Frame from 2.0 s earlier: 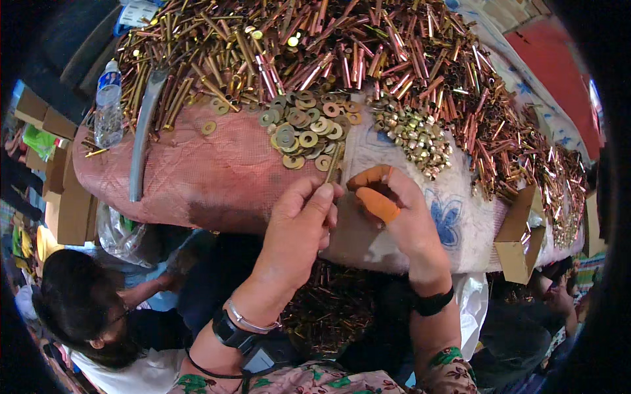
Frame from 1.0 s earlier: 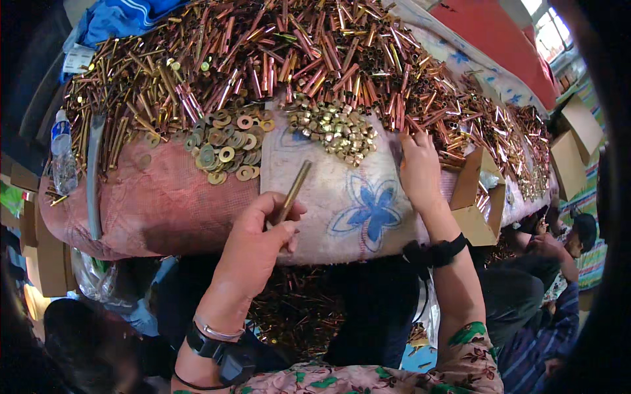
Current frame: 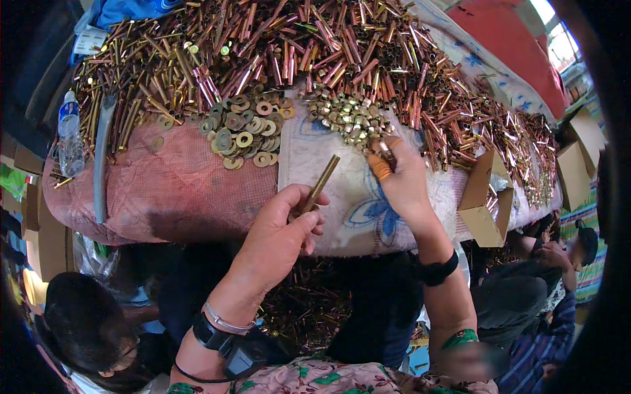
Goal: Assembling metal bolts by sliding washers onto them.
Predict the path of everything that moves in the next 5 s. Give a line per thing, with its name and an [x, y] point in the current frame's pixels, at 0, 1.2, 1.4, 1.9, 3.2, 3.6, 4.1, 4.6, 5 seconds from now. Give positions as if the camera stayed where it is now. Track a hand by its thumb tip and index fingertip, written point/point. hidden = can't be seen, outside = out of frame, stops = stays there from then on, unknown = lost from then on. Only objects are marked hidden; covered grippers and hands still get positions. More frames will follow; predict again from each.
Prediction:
brass bolt: [319, 185] [335, 199] [335, 200] [313, 197] [319, 201] [317, 209] [306, 213] [302, 250] hidden
copper-colored sleeve: [385, 151] [370, 164] [371, 164] [322, 189] [325, 196] [322, 205] [313, 208] [306, 249] hidden
left hand: [319, 211]/[326, 201] [326, 217]/[331, 218] [323, 219]/[327, 219] [313, 201]/[317, 194] [313, 214]/[316, 209] [311, 220]/[313, 217] [300, 224]/[303, 217] [286, 257]/[287, 249] [219, 184]/[221, 172]
right hand: [376, 156]/[381, 144] [397, 138]/[383, 132] [396, 138]/[380, 129] [332, 189]/[326, 182] [338, 178]/[341, 182] [340, 184]/[345, 193] [325, 195]/[332, 196] [313, 200]/[318, 195] [290, 155]/[293, 149]

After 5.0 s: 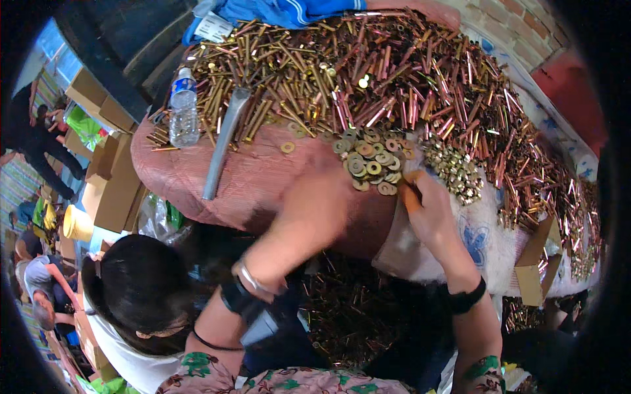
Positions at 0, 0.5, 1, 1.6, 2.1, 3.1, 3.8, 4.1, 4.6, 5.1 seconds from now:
brass bolt: hidden hidden hidden [393, 193] [391, 188] [390, 190] [404, 205] [408, 204] [406, 202] [449, 190]
copper-colored sleeve: hidden hidden hidden hidden hidden [423, 146] [422, 187] [415, 199] [411, 197] [465, 180]
left hand: [347, 199]/[348, 189] [290, 127]/[295, 110] [288, 133]/[289, 126] [382, 202]/[380, 210] [383, 189]/[386, 197] [381, 205]/[382, 208] [396, 214]/[392, 215] [399, 210]/[397, 207] [398, 215]/[398, 217] [385, 194]/[400, 198]
right hand: [407, 190]/[409, 185] [387, 178]/[389, 161] [388, 178]/[386, 167] [410, 183]/[412, 179] [395, 209]/[397, 200] [428, 144]/[424, 142] [419, 201]/[416, 189] [406, 213]/[400, 207] [425, 199]/[418, 196] [468, 172]/[470, 164]

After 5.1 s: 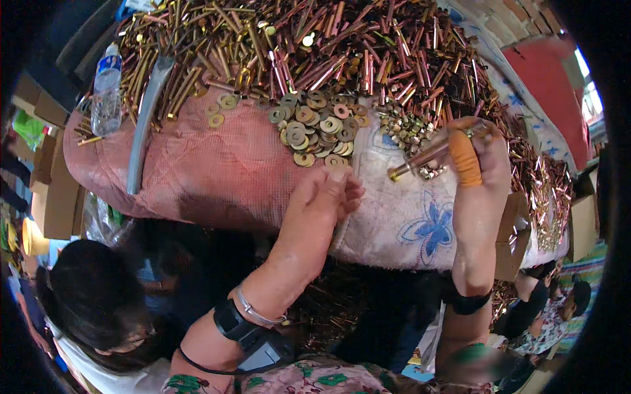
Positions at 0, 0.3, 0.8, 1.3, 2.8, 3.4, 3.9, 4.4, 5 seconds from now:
brass bolt: [412, 164] [394, 173] [390, 178] [383, 179] [355, 179] [367, 186] [365, 189] [366, 193] hidden
copper-colored sleeve: [432, 154] [406, 164] [399, 169] [388, 173] [354, 181] [366, 187] [363, 191] [366, 193] hidden
small brass nut: hidden hidden hidden hidden [385, 162] [386, 167] [383, 175] [381, 182] hidden
left hand: [334, 171]/[352, 174] [340, 172]/[351, 172] [351, 179]/[357, 174] [354, 180]/[360, 172] [351, 197]/[354, 196] [355, 205]/[356, 202] [352, 208]/[349, 202] [357, 207]/[353, 199] [384, 192]/[383, 188]
right hand: [437, 144]/[438, 135] [406, 157]/[417, 152] [406, 154]/[419, 147] [392, 166]/[402, 160] [393, 163]/[386, 149] [394, 168]/[387, 158] [393, 174]/[386, 166] [391, 178]/[386, 173] [412, 174]/[409, 156]

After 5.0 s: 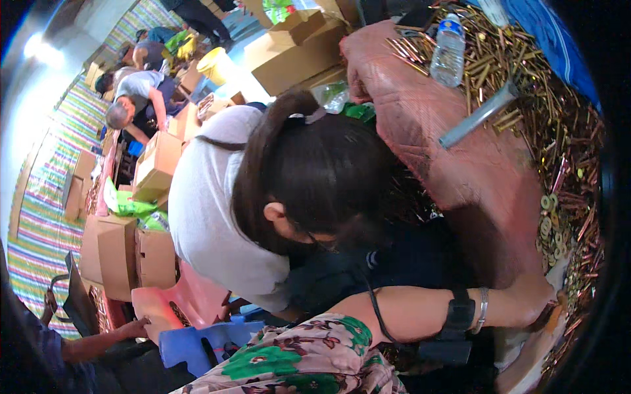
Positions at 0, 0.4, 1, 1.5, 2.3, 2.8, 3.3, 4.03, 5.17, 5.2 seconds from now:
brass bolt: hidden hidden hidden hidden [537, 306] [537, 308] [503, 355] hidden hidden hidden
copper-colored sleeve: hidden hidden hidden hidden [538, 306] [538, 308] [503, 357] hidden hidden hidden
small brass nut: hidden hidden hidden hidden hidden [542, 308] [506, 365] hidden hidden hidden
left hand: [539, 304]/[538, 302] [537, 306]/[536, 303] [544, 304]/[545, 300] [536, 309]/[536, 304] [533, 309]/[532, 302] [532, 312]/[532, 307] [498, 347]/[499, 341] [525, 324]/[526, 317] [533, 154]/[526, 141] [532, 154]/[525, 141]
right hand: [551, 309]/[557, 297] [549, 304]/[556, 293] [555, 308]/[563, 297] [553, 321]/[552, 308] [548, 306]/[545, 298] [549, 307]/[546, 304] [554, 330]/[557, 327] [550, 326]/[554, 322] [554, 262]/[558, 257] [553, 261]/[557, 257]

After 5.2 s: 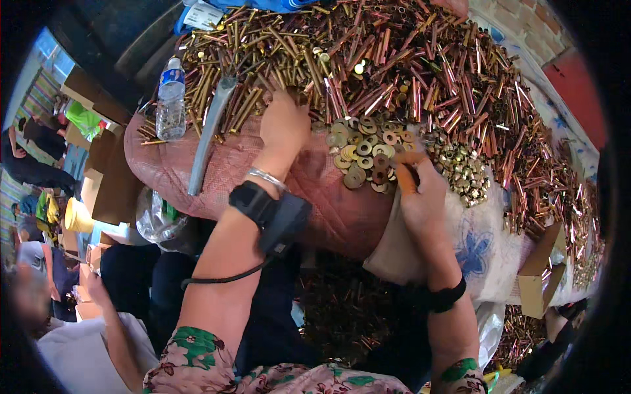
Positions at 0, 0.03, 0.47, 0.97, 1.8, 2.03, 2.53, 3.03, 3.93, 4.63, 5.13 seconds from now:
brass bolt: hidden hidden hidden hidden hidden hidden hidden hidden [295, 104] [306, 122] [324, 156]
left hand: [303, 107]/[288, 103] [301, 108]/[288, 104] [314, 143]/[317, 139] [323, 157]/[322, 148] [300, 128]/[301, 108] [315, 109]/[308, 87] [321, 73]/[304, 72] [314, 72]/[309, 77] [311, 108]/[313, 100] [317, 133]/[324, 122] [320, 176]/[331, 165]
right hand: [401, 170]/[403, 162] [399, 171]/[401, 162] [357, 191]/[359, 170] [360, 189]/[366, 172] [362, 191]/[368, 177] [363, 192]/[369, 177] [363, 195]/[367, 178] [364, 197]/[370, 180] [361, 197]/[368, 175] [367, 189]/[373, 170] [381, 192]/[385, 172]

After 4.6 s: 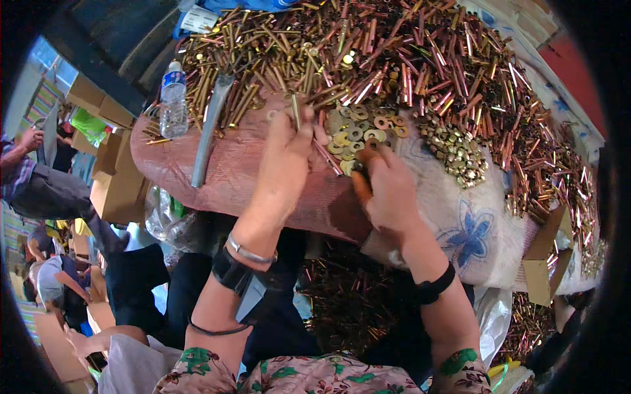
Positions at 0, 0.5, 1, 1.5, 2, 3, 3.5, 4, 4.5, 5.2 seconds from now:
brass bolt: [297, 112] [316, 143] [341, 165] [354, 184] [321, 165] [358, 179] [371, 194] [363, 189] [396, 202] [398, 206]
copper-colored sleeve: [327, 158] [327, 158] [327, 158] [327, 158] [327, 158] [400, 146] [404, 164] [367, 183] [393, 204] [395, 208]
flat metal washer: hidden hidden [364, 156] [349, 185] hidden hidden hidden hidden hidden hidden
left hand: [307, 122]/[314, 111] [312, 163]/[323, 152] [331, 183]/[343, 177] [342, 201]/[348, 193] [316, 175]/[324, 171] [350, 195]/[352, 200] [361, 208]/[358, 207] [364, 196]/[371, 204] [387, 217]/[392, 218] [389, 221]/[392, 222]
right hand: [361, 175]/[365, 156] [374, 176]/[376, 156] [370, 162]/[369, 146] [353, 190]/[350, 174] [347, 156]/[353, 144] [423, 138]/[414, 122] [425, 153]/[417, 137] [388, 200]/[390, 187] [454, 170]/[464, 164] [446, 190]/[449, 172]

